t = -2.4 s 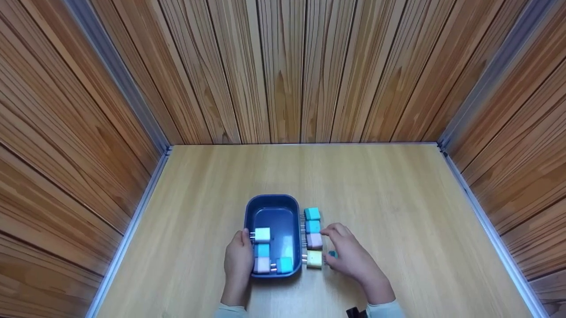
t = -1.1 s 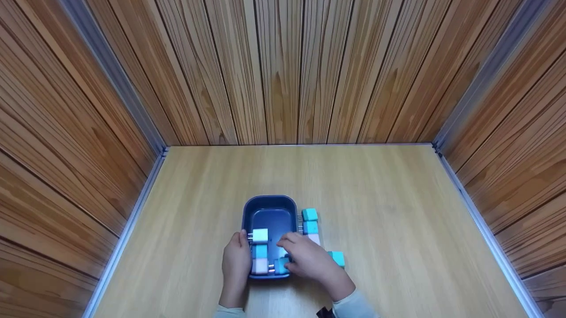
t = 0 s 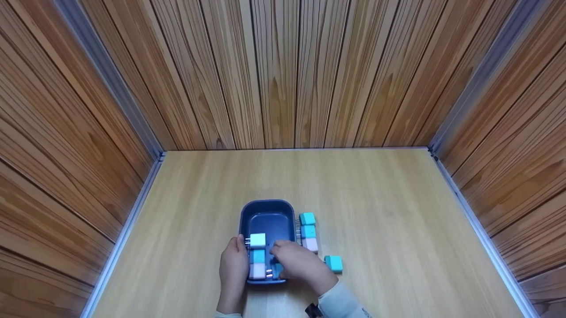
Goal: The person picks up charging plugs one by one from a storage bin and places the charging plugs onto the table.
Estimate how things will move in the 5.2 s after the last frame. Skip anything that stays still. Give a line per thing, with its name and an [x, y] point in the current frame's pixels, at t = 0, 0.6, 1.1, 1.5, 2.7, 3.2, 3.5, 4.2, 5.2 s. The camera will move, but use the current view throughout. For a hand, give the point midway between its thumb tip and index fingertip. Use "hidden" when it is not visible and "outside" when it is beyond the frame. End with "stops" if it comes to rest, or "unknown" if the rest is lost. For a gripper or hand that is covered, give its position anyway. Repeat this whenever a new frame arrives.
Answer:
blue charging plug: [278, 270] [276, 270] hidden hidden [278, 263] [286, 258] [291, 256] [302, 248] [319, 241]
right hand: [277, 266] [276, 269] [278, 267] [279, 267] [279, 263] [284, 258] [290, 255] [300, 249] [318, 241]

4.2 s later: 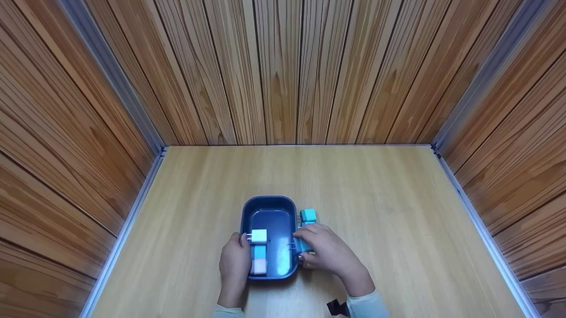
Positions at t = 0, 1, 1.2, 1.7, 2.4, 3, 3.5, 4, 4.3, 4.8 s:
blue charging plug: [302, 245] [320, 238] [322, 238] [326, 239] stops
right hand: [300, 245] [319, 237] [321, 237] [326, 238] stops

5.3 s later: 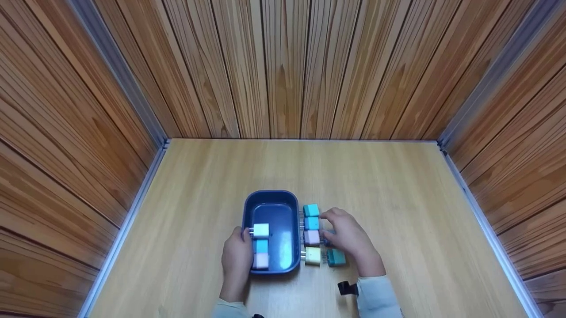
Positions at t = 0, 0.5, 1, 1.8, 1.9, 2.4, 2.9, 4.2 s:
pale mint-white charging plug: [261, 230] [261, 230] [261, 230] [261, 230] [261, 230] [259, 230] [259, 230] [275, 225]
right hand: [324, 224] [310, 221] [286, 229] [264, 228] [263, 229] [263, 230] [262, 229] [277, 223]

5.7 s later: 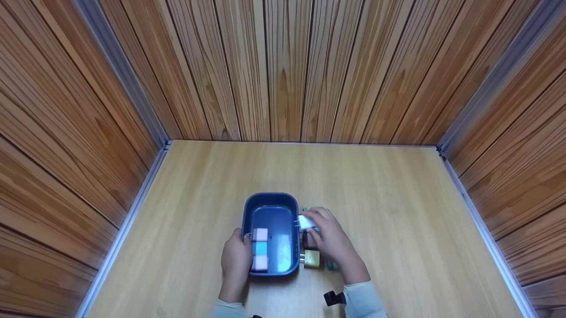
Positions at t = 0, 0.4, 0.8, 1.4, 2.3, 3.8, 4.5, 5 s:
pale mint-white charging plug: [306, 222] [318, 220] [325, 219] [332, 221] [332, 222] stops
right hand: [309, 221] [320, 220] [327, 219] [334, 220] [334, 220] [334, 224] [330, 218] [322, 216]

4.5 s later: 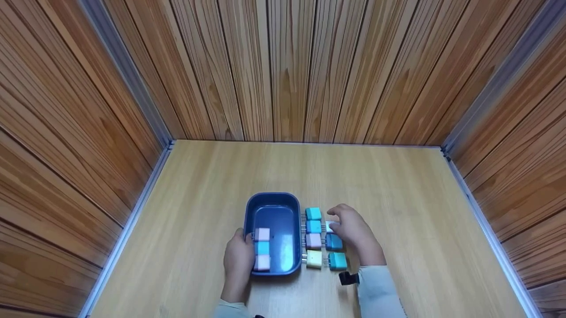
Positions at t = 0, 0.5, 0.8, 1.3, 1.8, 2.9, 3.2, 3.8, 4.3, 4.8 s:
right hand: [332, 218] [324, 216] [313, 221] [291, 236] [272, 251] [263, 258] [262, 259] [262, 260] [262, 261] [269, 256]

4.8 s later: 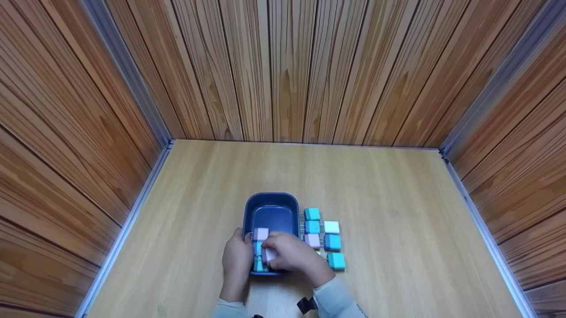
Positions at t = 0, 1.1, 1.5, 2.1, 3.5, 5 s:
pink charging plug: [269, 254] [287, 241] [294, 236] [307, 225] [323, 212] [329, 213]
right hand: [268, 256] [286, 240] [294, 233] [305, 222] [326, 208] [333, 210]

